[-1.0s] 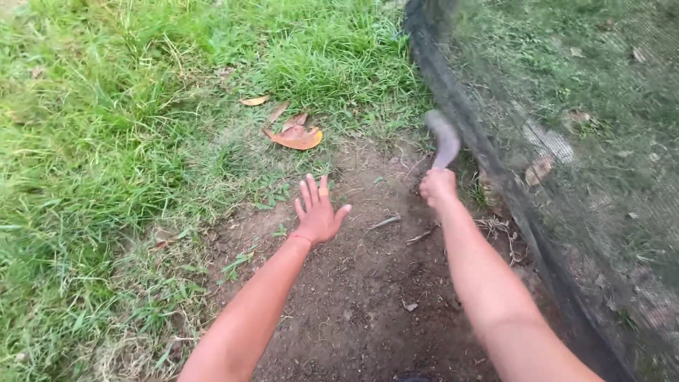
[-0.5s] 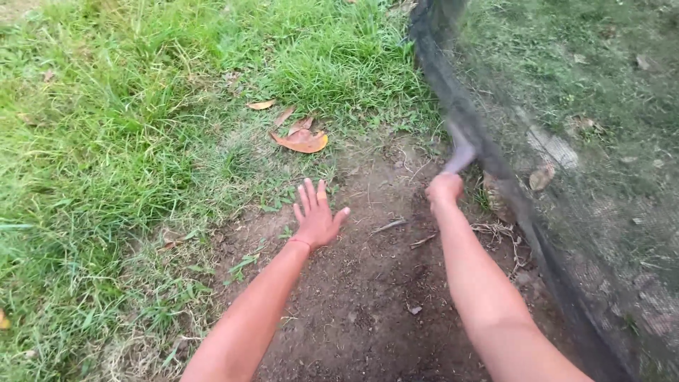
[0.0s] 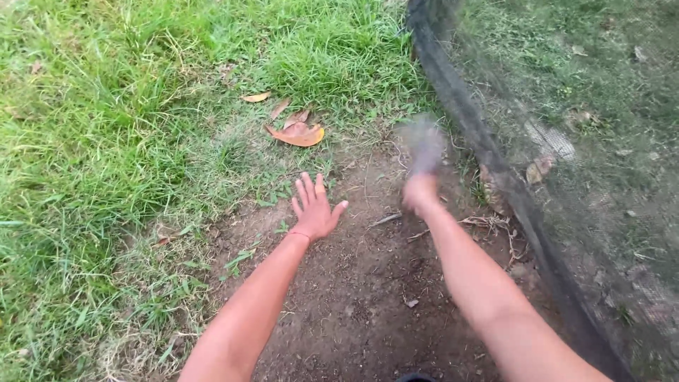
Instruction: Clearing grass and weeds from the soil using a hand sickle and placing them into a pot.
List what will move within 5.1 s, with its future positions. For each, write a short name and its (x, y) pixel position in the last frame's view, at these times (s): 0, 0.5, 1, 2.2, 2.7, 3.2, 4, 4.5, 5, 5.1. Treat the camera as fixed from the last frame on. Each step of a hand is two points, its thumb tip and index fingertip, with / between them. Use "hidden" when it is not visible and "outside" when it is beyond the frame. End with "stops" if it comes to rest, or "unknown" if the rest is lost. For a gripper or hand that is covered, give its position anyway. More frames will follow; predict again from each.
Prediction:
curved metal hand sickle: (425, 151) (395, 170) (346, 189) (319, 202) (314, 227) (371, 186) (305, 243) (387, 147) (273, 231) (284, 219)
left hand: (344, 204)/(315, 174) (338, 209)/(306, 180) (322, 225)/(284, 186) (280, 246)/(239, 208) (273, 250)/(236, 211) (262, 260)/(221, 219) (282, 265)/(245, 222) (280, 261)/(244, 224) (266, 254)/(223, 224) (266, 255)/(225, 225)
right hand: (408, 176)/(404, 184) (384, 197)/(383, 204) (355, 221)/(358, 219) (354, 218)/(355, 220) (340, 248)/(342, 253) (371, 219)/(373, 222) (310, 271)/(314, 276) (376, 183)/(377, 191) (305, 256)/(306, 254) (321, 232)/(324, 233)

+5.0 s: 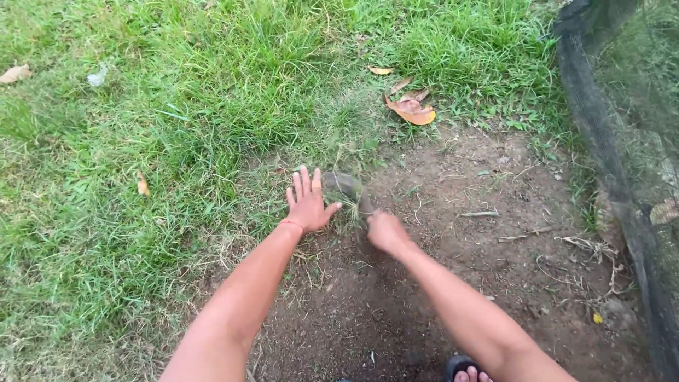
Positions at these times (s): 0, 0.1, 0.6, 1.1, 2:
curved metal hand sickle: (351, 188) (365, 179) (348, 201) (337, 207) (308, 223)
clump of cut grass: (346, 210) (347, 199) (324, 201) (330, 213) (289, 246)
left hand: (341, 203)/(313, 167) (340, 205)/(315, 168) (330, 206)/(300, 170) (307, 234)/(298, 198) (278, 275)/(249, 217)
right hand: (373, 218)/(373, 218) (394, 201)/(397, 204) (358, 230)/(361, 231) (419, 184)/(418, 181) (349, 226)/(350, 222)

